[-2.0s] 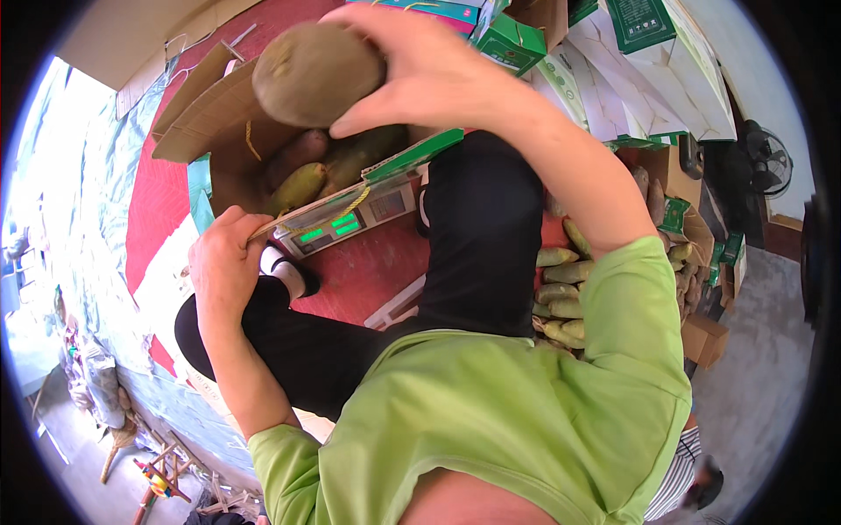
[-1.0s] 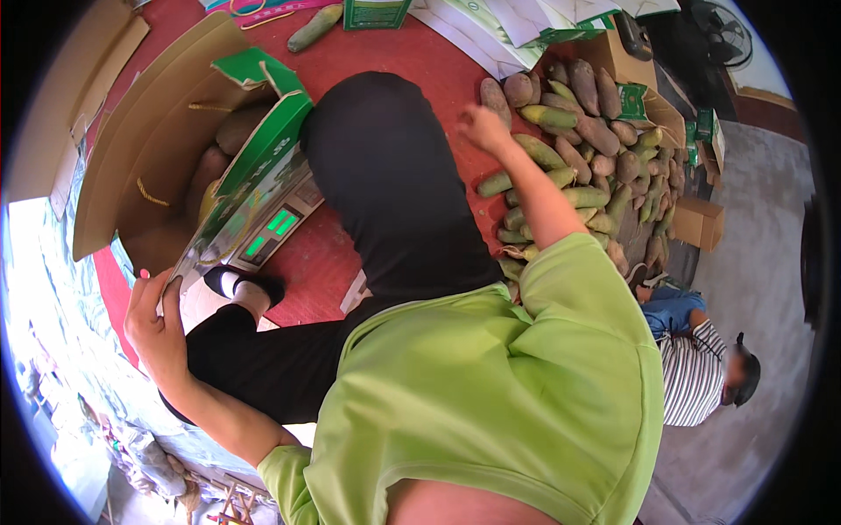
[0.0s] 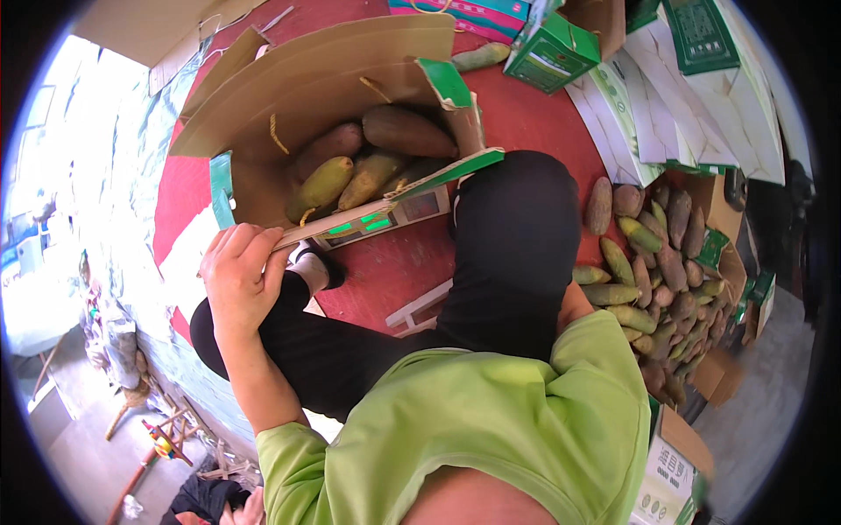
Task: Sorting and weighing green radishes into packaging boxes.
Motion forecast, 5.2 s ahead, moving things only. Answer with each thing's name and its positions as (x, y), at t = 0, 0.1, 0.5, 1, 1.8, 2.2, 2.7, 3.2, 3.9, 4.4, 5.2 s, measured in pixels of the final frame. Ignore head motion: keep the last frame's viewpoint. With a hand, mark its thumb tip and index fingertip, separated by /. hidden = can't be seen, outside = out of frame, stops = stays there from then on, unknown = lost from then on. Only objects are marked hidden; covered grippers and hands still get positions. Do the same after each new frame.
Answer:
green and white radish gift box: (339, 144) (334, 146) (331, 146) (315, 156) (332, 166) (347, 157) (350, 158) (344, 172) (338, 183) (318, 157) (302, 152)
tan-brown radish: hidden hidden (604, 201) (460, 44) (288, 168) stops
left hand: (287, 246)/(275, 237) (288, 246)/(275, 237) (286, 242)/(275, 235) (285, 239)/(279, 233) (279, 241)/(277, 231) (271, 234)/(267, 222) (273, 236)/(265, 221) (271, 237)/(263, 223) (287, 240)/(269, 215) (287, 236)/(275, 218) (273, 233)/(276, 228)
right hand: (520, 221)/(527, 198) (525, 215)/(532, 193) (560, 201)/(567, 180) (494, 100)/(473, 7) (383, 63)/(374, 30) (569, 175)/(572, 161) (557, 268)/(573, 259) (555, 259)/(564, 257) (562, 236)/(563, 228) (566, 188)/(566, 177) (385, 23)/(394, 15)

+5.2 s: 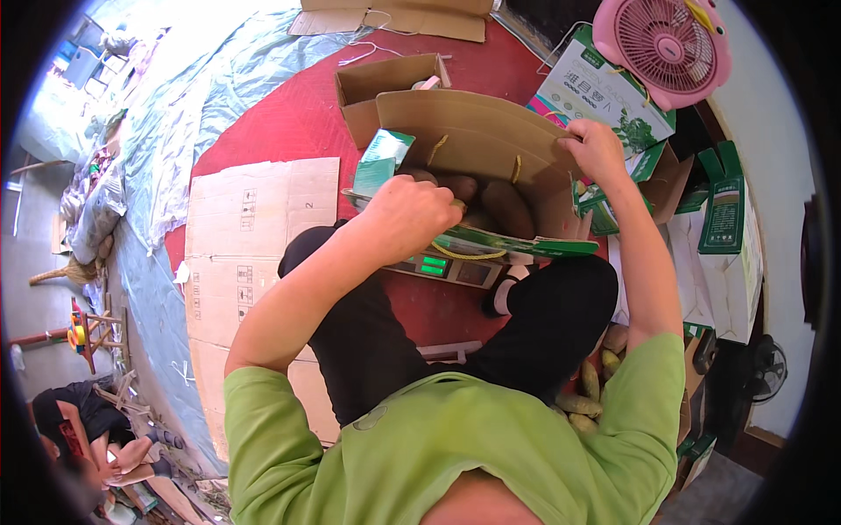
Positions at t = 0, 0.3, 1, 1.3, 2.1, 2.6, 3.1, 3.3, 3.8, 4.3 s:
green and white radish gift box: (476, 184) (426, 158) (230, 246) (239, 342) (281, 354) hidden hidden hidden hidden hidden
green and white radish gift box: (723, 243) (723, 243) (723, 243) (723, 243) (723, 243) (737, 259) (732, 264) (732, 263) (732, 270) (734, 245)
left hand: (427, 223)/(433, 221) (339, 201)/(339, 198) (190, 306)/(191, 310) (202, 380)/(201, 382) (243, 321)/(243, 298) (455, 242)/(466, 236) (469, 246)/(476, 242) (463, 239)/(469, 234) (448, 240)/(450, 236) (469, 246)/(473, 241)
right hand: (565, 142)/(568, 139) (503, 85)/(504, 78) (261, 196)/(260, 191) (247, 302)/(246, 294) (595, 146)/(589, 145) (711, 248)/(721, 244) (723, 295)/(733, 295) (733, 238)/(739, 231) (734, 198)/(734, 192) (765, 178)/(771, 176)

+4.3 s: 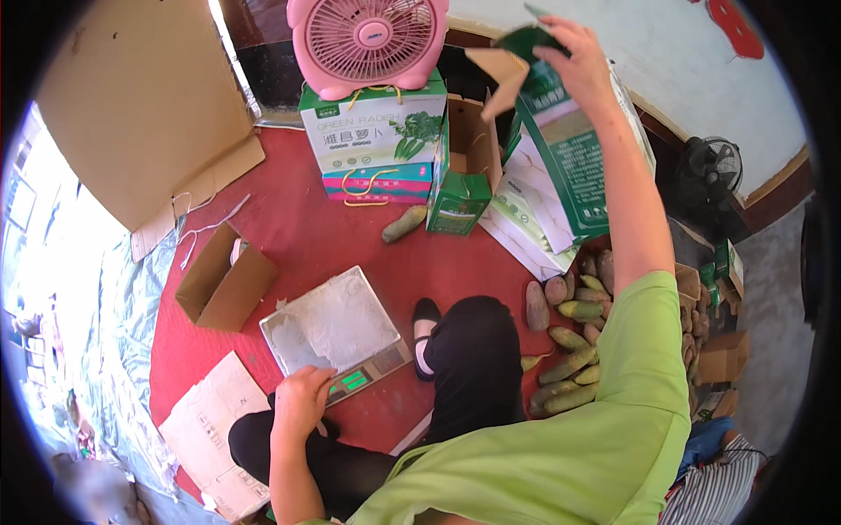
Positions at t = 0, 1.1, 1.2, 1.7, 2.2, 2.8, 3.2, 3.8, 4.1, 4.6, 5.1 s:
green and white radish gift box: (578, 131) (280, 304) (279, 313) (271, 320) (296, 319) (306, 326) (305, 327) (306, 325) (311, 327) (313, 330) (305, 323)
left hand: (331, 382)/(332, 374) (273, 401)/(213, 374) (273, 405)/(217, 378) (257, 405)/(216, 385) (244, 404)/(230, 395) (268, 394)/(250, 368) (254, 378)/(246, 371) (252, 390)/(250, 391) (255, 398)/(249, 393) (256, 396)/(246, 392) (260, 395)/(255, 389)
right hand: (540, 48)/(545, 39) (219, 379)/(216, 376) (222, 400)/(211, 397) (334, 282)/(328, 269) (318, 309)/(317, 301) (343, 327)/(338, 314) (423, 259)/(421, 251) (401, 307)/(396, 289) (434, 317)/(433, 310) (490, 375)/(487, 369) (501, 358)/(500, 351)

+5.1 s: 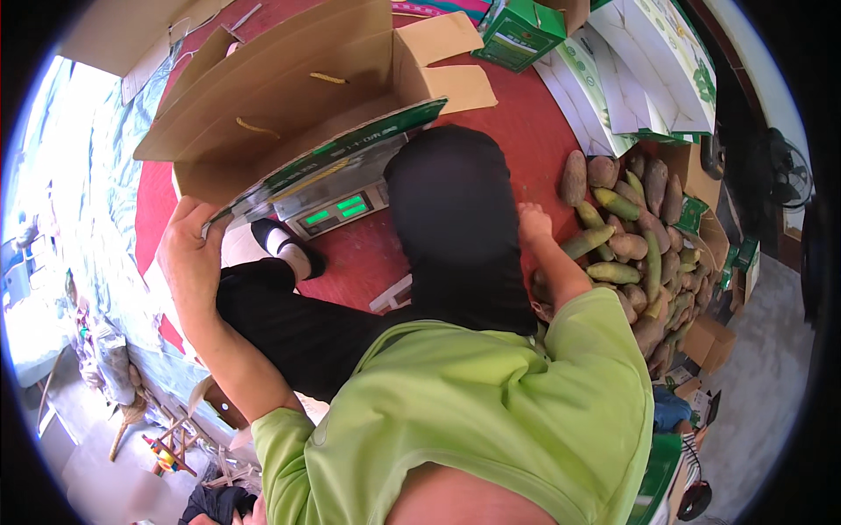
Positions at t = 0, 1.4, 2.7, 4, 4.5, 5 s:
left hand: (223, 218)/(217, 210) (234, 213)/(229, 208) (235, 216)/(235, 212) (338, 209)/(350, 153) (301, 224)/(313, 172) (218, 217)/(194, 179)
right hand: (522, 220)/(522, 212) (349, 69)/(356, 52) (145, 122)/outside (262, 172)/(212, 106) (445, 50)/(436, 32) (516, 208)/(522, 197)

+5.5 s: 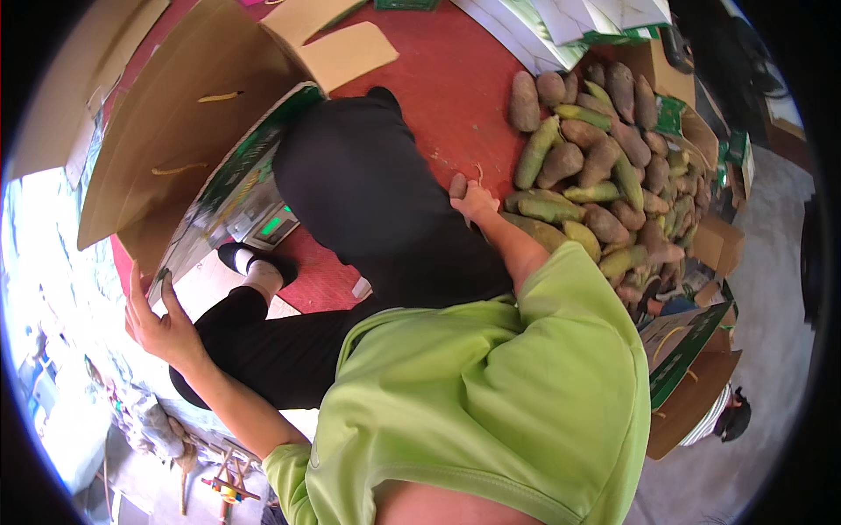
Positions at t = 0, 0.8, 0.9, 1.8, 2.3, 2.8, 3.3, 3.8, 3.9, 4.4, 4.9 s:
green and white radish gift box: (210, 151) (229, 143) (227, 143) (222, 154) (230, 160) (210, 155) (206, 145) (213, 141) (207, 140) (202, 152) (213, 138)
small brown radish: (459, 188) (498, 115) (496, 80) (324, 110) (244, 141) (244, 141) (244, 141) (244, 141) (244, 141) hidden hidden
green radish with long root: hidden hidden hidden hidden hidden (478, 205) (487, 211) (489, 123) (487, 64) (172, 126) hidden
left hand: (162, 278)/(136, 262) (170, 275)/(162, 279) (169, 275)/(162, 278) (172, 280)/(167, 282) (170, 278)/(164, 281) (166, 279)/(159, 282) (161, 284)/(153, 283) (170, 276)/(163, 282) stops
right hand: (451, 204)/(468, 188) (483, 125)/(493, 104) (500, 78)/(513, 56) (220, 119)/(200, 104) (484, 105)/(486, 90) (465, 216)/(471, 193) (481, 219)/(495, 200) (482, 133)/(498, 86) (483, 82)/(505, 21) (210, 133)/(149, 110) (359, 44)/(333, 9)

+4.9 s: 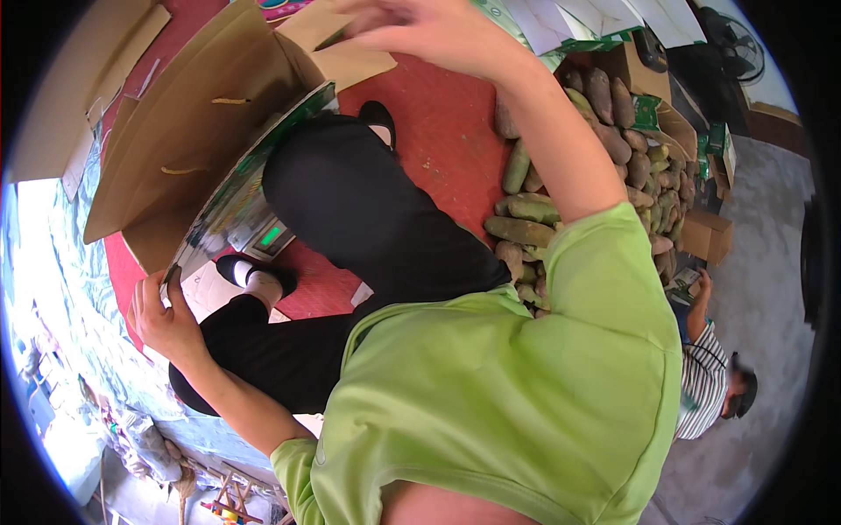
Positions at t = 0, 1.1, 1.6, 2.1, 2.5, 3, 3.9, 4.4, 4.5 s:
green and white radish gift box: (217, 144) (210, 152) (195, 180) (188, 197) (183, 191) (198, 188) (228, 166) (217, 159) (213, 162)
long green radish: (536, 210) (540, 197) (506, 76) (210, 32) (179, 194) (208, 214) stops
right hand: (366, 49)/(343, 19) (525, 198)/(523, 181) (532, 76)/(535, 53) outside (161, 221)/(147, 205) outside (508, 233)/(503, 224) (530, 223)/(524, 205) (528, 211)/(522, 187)

